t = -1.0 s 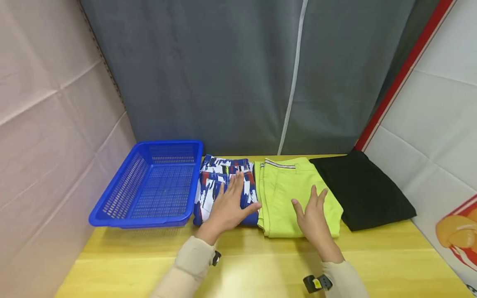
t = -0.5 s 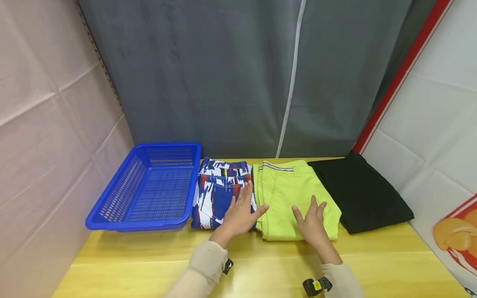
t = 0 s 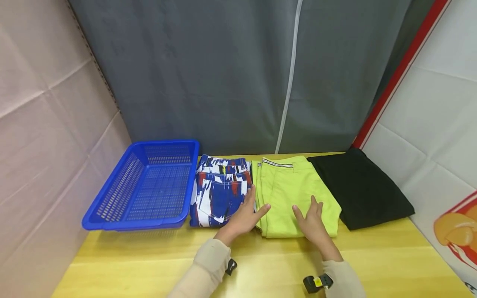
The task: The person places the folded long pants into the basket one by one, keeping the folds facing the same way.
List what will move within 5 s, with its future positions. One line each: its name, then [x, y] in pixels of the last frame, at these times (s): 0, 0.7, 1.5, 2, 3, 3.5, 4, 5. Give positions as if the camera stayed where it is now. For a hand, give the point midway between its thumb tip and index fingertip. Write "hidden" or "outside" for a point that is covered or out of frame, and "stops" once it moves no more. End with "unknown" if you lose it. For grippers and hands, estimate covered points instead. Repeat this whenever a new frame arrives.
left hand: [261, 194] [269, 206] [269, 210] [270, 214] [272, 220] [267, 222] [269, 216] [268, 217]
right hand: [306, 203] [320, 205] [334, 210] [324, 214] [317, 216] stops

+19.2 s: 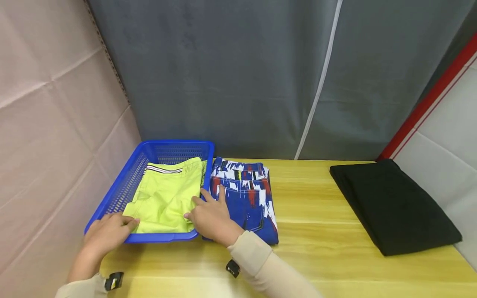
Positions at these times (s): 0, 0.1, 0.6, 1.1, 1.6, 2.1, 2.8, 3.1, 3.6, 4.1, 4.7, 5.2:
folded blue, white and red patterned pants: [241, 201] [241, 201] [241, 201] [241, 201] [241, 201] [241, 201] [241, 201] [241, 201] [241, 201] [241, 200] [243, 203] [248, 213]
left hand: [136, 219] [136, 218] [132, 206] [137, 193] [169, 191] [221, 210] [246, 230] [241, 230] [229, 223] [218, 219] [218, 221] [226, 225]
right hand: [186, 222] [186, 222] [189, 213] [204, 203] [256, 186] [290, 192] [291, 207] [286, 210] [279, 212] [278, 215] [277, 216] [277, 221]

